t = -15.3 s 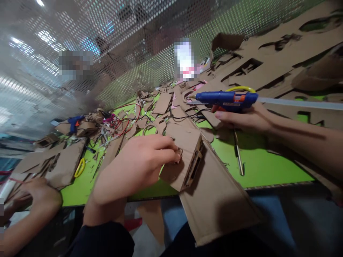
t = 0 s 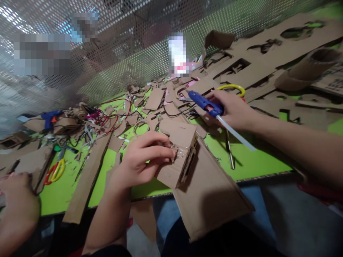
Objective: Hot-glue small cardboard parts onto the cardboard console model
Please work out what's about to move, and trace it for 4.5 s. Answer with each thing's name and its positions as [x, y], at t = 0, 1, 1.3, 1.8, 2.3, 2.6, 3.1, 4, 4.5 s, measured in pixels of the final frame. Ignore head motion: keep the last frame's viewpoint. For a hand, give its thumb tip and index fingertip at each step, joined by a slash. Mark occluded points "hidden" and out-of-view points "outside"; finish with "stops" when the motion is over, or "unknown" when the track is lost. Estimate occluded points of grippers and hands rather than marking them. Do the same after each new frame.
blue hot glue gun: [205, 104] [167, 94] [157, 103] [160, 102] stops
cardboard console model: [177, 153] [171, 157] [171, 158] [170, 159] [169, 149] [162, 136] [171, 137] [175, 138] [178, 139]
left hand: [169, 157]/[175, 157] [167, 158]/[173, 161] [167, 158]/[173, 160] [167, 158]/[172, 160] [159, 152]/[163, 149] [150, 138]/[154, 132] [158, 144]/[159, 136] [161, 149]/[163, 144] [164, 152]/[164, 146]
right hand: [204, 118]/[204, 105] [171, 100]/[173, 92] [158, 101]/[159, 94] [191, 175]/[197, 121] [175, 176]/[182, 114] [173, 162]/[167, 98] [183, 166]/[180, 99] [190, 166]/[183, 114] [193, 170]/[185, 112]

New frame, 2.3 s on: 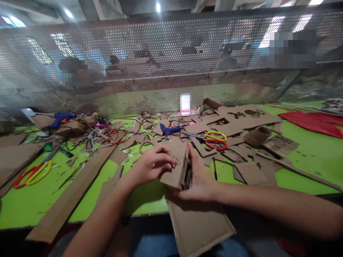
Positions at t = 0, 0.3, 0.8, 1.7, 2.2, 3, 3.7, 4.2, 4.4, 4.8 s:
cardboard console model: [177, 166] [175, 155] [183, 156] [184, 158] [186, 159] [187, 160] [188, 160] [187, 160] [187, 156] [185, 159]
left hand: [172, 165]/[175, 164] [168, 154]/[169, 151] [172, 159]/[175, 153] [173, 164]/[177, 159] [174, 166]/[178, 161] [174, 168]/[178, 164] [175, 169]/[178, 164] [175, 169]/[178, 163] [175, 165]/[178, 160] [175, 168]/[177, 158]
right hand: [176, 192]/[190, 143] [178, 178]/[184, 130] [186, 182]/[195, 134] [189, 186]/[195, 142] [191, 189]/[196, 142] [192, 188]/[194, 142] [193, 187]/[193, 143] [192, 187]/[199, 150] [192, 183]/[199, 142] [196, 186]/[199, 141]

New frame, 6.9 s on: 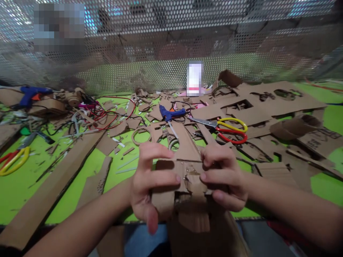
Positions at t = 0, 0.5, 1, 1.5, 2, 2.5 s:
cardboard console model: [185, 188] [185, 192] [185, 197] [189, 200] [185, 183] [183, 188]

